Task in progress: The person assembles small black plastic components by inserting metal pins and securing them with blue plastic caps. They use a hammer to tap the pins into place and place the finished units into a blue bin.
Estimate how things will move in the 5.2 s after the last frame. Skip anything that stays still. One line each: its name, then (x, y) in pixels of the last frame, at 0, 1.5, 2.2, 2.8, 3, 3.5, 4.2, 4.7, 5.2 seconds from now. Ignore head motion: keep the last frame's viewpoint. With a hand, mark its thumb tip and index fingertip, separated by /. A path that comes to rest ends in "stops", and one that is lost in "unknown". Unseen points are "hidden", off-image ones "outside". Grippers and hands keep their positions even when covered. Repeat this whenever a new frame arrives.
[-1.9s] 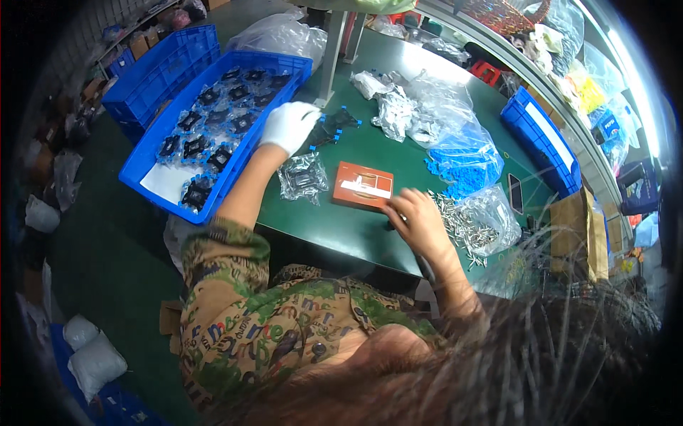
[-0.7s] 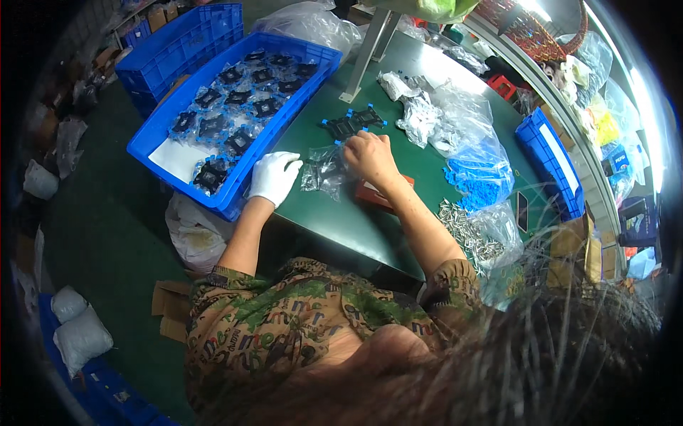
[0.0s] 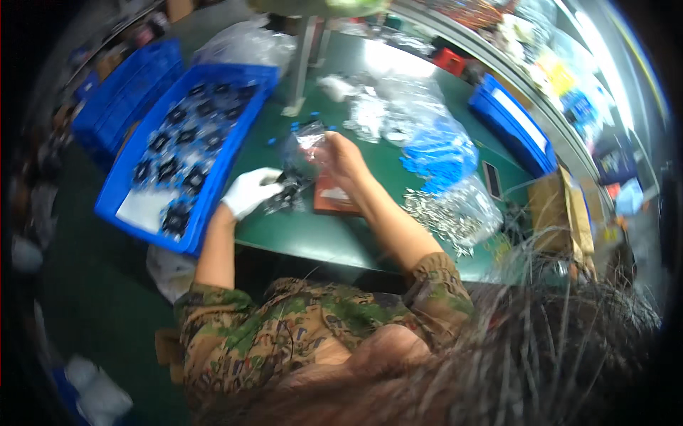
black X-shaped bracket: (290, 183) (280, 194) (375, 254) (377, 234) (372, 234) (363, 254) (362, 279) (354, 267) (358, 269)
metal pin: hidden hidden hidden (398, 235) (390, 232) (385, 228) (370, 260) (362, 257) hidden
left hand: (279, 190)/(279, 173) (275, 188)/(281, 174) (371, 247)/(379, 240) (377, 241)/(381, 230) (380, 243)/(383, 232) (367, 253)/(374, 253) (365, 266)/(365, 275) (357, 270)/(362, 269) (363, 261)/(366, 266)
right hand: (327, 133)/(317, 134) (421, 152)/(423, 147) (418, 245)/(418, 240) (403, 245)/(403, 239) (393, 244)/(394, 237) (391, 237)/(391, 227) (374, 259)/(375, 253) (398, 240)/(398, 228) (407, 172)/(407, 167)

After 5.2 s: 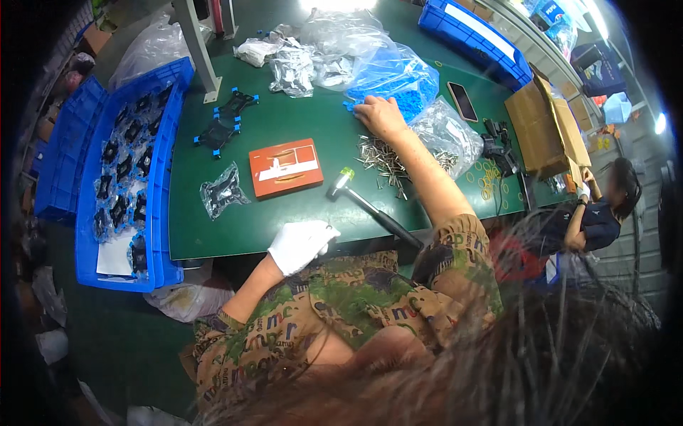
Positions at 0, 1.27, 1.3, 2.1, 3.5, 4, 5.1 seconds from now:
black X-shaped bracket: (329, 241) (341, 272) (342, 270) (344, 275) (303, 260) (268, 241) (327, 236)
blue plastic cap: hidden (340, 256) (341, 254) (341, 259) (305, 253) hidden hidden
left hand: (328, 235)/(335, 238) (336, 265)/(329, 268) (336, 265)/(329, 268) (337, 271)/(331, 272) (307, 241)/(322, 258) (271, 258)/(288, 227) (322, 240)/(322, 233)
right hand: (358, 116)/(357, 110) (347, 258)/(349, 256) (348, 257)/(351, 256) (349, 262)/(351, 259) (383, 194)/(379, 185) (382, 186)/(375, 180) (332, 228)/(328, 214)

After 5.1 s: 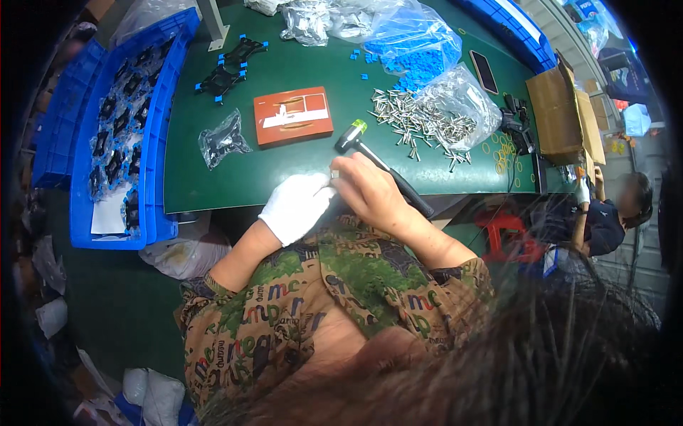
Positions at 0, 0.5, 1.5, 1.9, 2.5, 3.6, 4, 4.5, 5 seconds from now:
black X-shaped bracket: (332, 192) (339, 217) (336, 207) hidden hidden (350, 222) (352, 226) hidden hidden
metal pin: (334, 175) (334, 199) hidden hidden hidden hidden hidden hidden hidden
blue plastic cap: hidden hidden hidden hidden hidden (353, 199) (350, 208) (353, 214) (345, 209)
left hand: (327, 195)/(327, 188) (330, 211)/(334, 213) (331, 204)/(336, 200) (335, 206)/(336, 206) (341, 213)/(338, 214) (343, 219)/(338, 219) (345, 219)/(340, 217) (350, 223)/(339, 225) (351, 231)/(336, 232)
right hand: (339, 182)/(336, 167) (344, 197)/(334, 189) (370, 80)/(361, 72) (362, 91)/(357, 91) (385, 163)/(375, 170) (361, 197)/(353, 197) (358, 208)/(350, 203) (359, 214)/(355, 211) (359, 227)/(353, 221)

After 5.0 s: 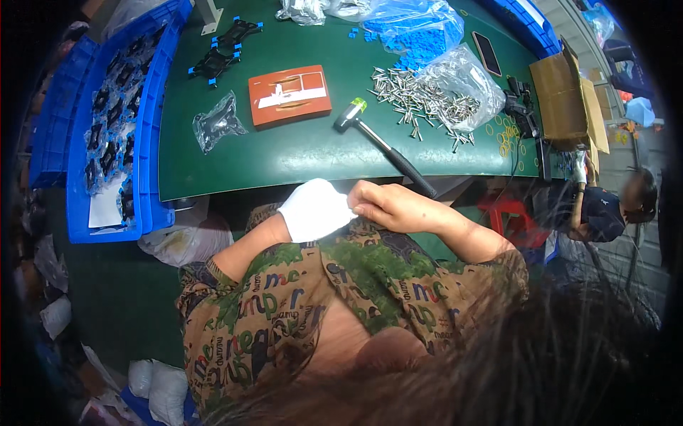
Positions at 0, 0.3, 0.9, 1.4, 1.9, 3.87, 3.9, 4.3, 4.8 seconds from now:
black X-shaped bracket: hidden hidden (304, 156) (332, 168) (344, 165) (345, 200) (345, 200) (338, 193) (338, 183)
blue plastic cap: (345, 189) (341, 186) (331, 180) (345, 203) (348, 198) hidden hidden (324, 221) (326, 210)
metal pin: hidden hidden hidden hidden (364, 154) (339, 179) (339, 179) (336, 172) hidden
left hand: (351, 213)/(336, 214) (350, 216)/(345, 216) (300, 158)/(307, 133) (321, 161)/(321, 132) (348, 161)/(353, 154) (334, 201)/(344, 192) (334, 201)/(344, 192) (333, 189)/(343, 185) (338, 170)/(346, 179)
right hand: (360, 208)/(353, 202) (355, 219)/(336, 196) (418, 139)/(416, 131) (421, 134)/(419, 127) (374, 159)/(371, 156) (350, 178)/(341, 167) (350, 178)/(341, 167) (358, 161)/(351, 151) (368, 36)/(367, 33)

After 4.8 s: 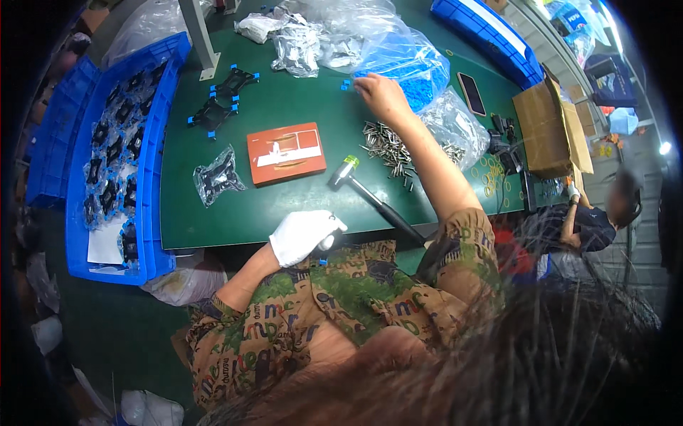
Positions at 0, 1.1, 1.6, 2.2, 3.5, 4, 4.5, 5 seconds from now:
black X-shaped bracket: (333, 236) (341, 257) (347, 260) (341, 267) (326, 235) (337, 233) (335, 253) (339, 262)
blue plastic cap: (322, 262) hidden hidden hidden (320, 258) (326, 260) (314, 276) hidden
blue plastic cap: (353, 82) (340, 239) (345, 244) (340, 250) (354, 235) (354, 249) (353, 263) (355, 275)
metal pin: hidden hidden hidden hidden (394, 174) (337, 213) (332, 227) hidden
left hand: (332, 225)/(340, 232) (333, 250)/(324, 252) (340, 256)/(328, 256) (339, 259)/(331, 267) (319, 232)/(330, 215) (328, 223)/(331, 218) (328, 237)/(336, 237) (336, 251)/(333, 254)
right hand: (358, 88)/(357, 84) (348, 246)/(345, 239) (355, 249)/(355, 245) (346, 254)/(350, 254) (393, 190)/(392, 185) (347, 224)/(344, 219) (349, 229)/(333, 218) (342, 237)/(332, 229)

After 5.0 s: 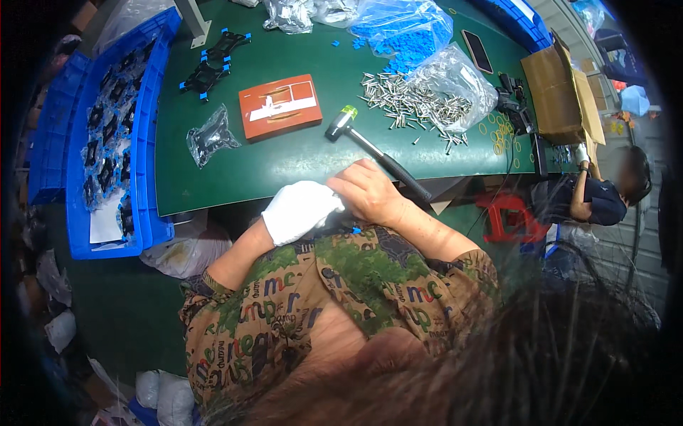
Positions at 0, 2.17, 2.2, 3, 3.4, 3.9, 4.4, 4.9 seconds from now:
black X-shaped bracket: (339, 217) (341, 221) (341, 222) (348, 225) (321, 174) (282, 100) (286, 102) (279, 101)
mallet with yellow-green tip: (376, 152) (376, 152) (376, 152) (376, 152) (376, 152) (377, 148) (378, 126) (337, 108)
blue plastic cap: hidden hidden hidden (335, 211) (323, 156) (308, 88) (311, 101) hidden
left hand: (335, 206)/(332, 209) (332, 212)/(322, 212) (333, 213)/(322, 213) (340, 226)/(327, 220) (339, 224)/(330, 220) (261, 105)/(269, 92) (270, 105)/(276, 92) (267, 103)/(268, 97)
right hand: (342, 192)/(330, 182) (341, 203)/(334, 202) (342, 206)/(334, 205) (347, 218)/(343, 212) (340, 217)/(330, 203) (387, 153)/(397, 138) (381, 139)/(389, 129) (346, 125)/(345, 106)

